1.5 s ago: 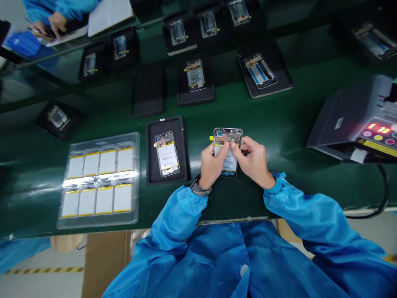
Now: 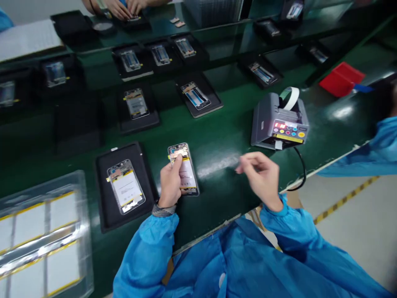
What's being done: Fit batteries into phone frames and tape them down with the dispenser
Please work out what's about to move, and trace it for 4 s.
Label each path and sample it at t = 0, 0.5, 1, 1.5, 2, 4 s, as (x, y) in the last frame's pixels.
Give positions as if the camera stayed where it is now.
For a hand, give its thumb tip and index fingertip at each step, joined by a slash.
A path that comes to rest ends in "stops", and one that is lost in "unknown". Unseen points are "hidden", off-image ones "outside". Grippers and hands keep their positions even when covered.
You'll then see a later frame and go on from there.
phone frame with white battery: (184, 169) (186, 170) (189, 162) (187, 162) (188, 161) hidden
small white tape piece: (279, 145) (279, 146) (244, 160) (199, 176) (197, 178) hidden
left hand: (182, 154)/(185, 162) (185, 155)/(188, 163) (191, 164)/(190, 156) stops
right hand: (241, 159)/(241, 161) (279, 145)/(280, 152) (247, 160)/(248, 163) (201, 175)/(206, 176) (202, 174)/(207, 176) (157, 165)/(166, 173)

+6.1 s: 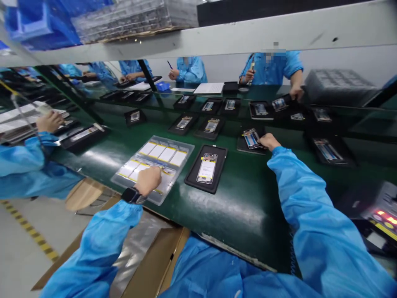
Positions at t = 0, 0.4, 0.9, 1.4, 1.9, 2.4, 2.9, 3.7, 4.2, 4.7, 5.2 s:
open phone frame: hidden (258, 141) (256, 166) (258, 166) (251, 175) (252, 176) (253, 176) (253, 179) (254, 180) (260, 180) (260, 180)
white battery with yellow edges: hidden (221, 154) (254, 168) (256, 171) (250, 180) (250, 182) (251, 183) (251, 186) (252, 188) (257, 185) (257, 183)
left hand: (158, 176)/(158, 177) (217, 151)/(214, 153) (256, 165)/(249, 162) (256, 168)/(252, 168) (254, 169)/(252, 173) (254, 172)/(253, 174) (255, 172)/(254, 173) (255, 176)/(253, 178) (256, 176)/(252, 181) (261, 179)/(257, 177) (261, 181)/(256, 178)

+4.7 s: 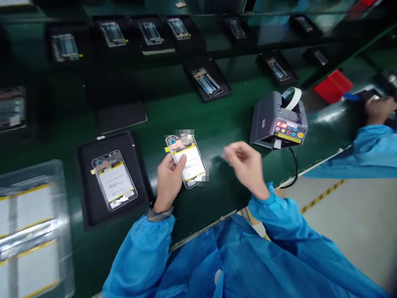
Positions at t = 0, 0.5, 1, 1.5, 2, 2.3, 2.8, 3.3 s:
open phone frame: (186, 159) (186, 157) (186, 156) (188, 154) (187, 154) (186, 155) (182, 154) (136, 148)
white battery with yellow edges: (188, 162) (187, 159) (187, 158) (190, 158) (189, 158) (188, 158) (184, 156) (137, 150)
small white tape piece: (277, 144) (277, 144) (277, 146) (198, 171) (193, 174) (191, 175) (183, 179) (139, 180)
left hand: (187, 155)/(184, 151) (189, 157)/(184, 152) (187, 157)/(183, 152) (187, 156)/(183, 151) (186, 155)/(183, 151) (186, 156)/(182, 151) (180, 157)/(178, 148) (121, 155)/(122, 144)
right hand: (226, 150)/(228, 151) (280, 145)/(280, 152) (279, 148)/(281, 151) (199, 170)/(204, 172) (197, 169)/(201, 172) (196, 170)/(203, 169) (184, 169)/(192, 162) (133, 173)/(146, 159)

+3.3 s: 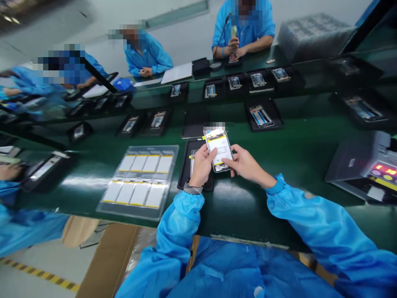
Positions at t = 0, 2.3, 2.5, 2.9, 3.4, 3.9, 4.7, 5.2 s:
open phone frame: (219, 149) (177, 125) stops
open phone frame: (261, 116) (254, 110) (255, 121) (246, 157) (244, 159) (245, 160) (248, 170) (250, 169)
white battery with yellow edges: (220, 151) (177, 127) stops
white battery with yellow edges: hidden hidden hidden (139, 185) (242, 160) (243, 163) (248, 175) (248, 174)
left hand: (221, 148)/(218, 144) (149, 198)/(145, 196) (151, 192)/(148, 192) (144, 181)/(140, 185) (240, 159)/(233, 155) (241, 162)/(237, 160) (251, 162)/(250, 165) (251, 162)/(250, 166)
right hand: (221, 161)/(227, 156) (268, 112)/(272, 113) (267, 124)/(267, 126) (255, 162)/(252, 157) (250, 169)/(248, 162) (252, 166)/(250, 161) (252, 168)/(252, 167) (253, 165)/(252, 166)

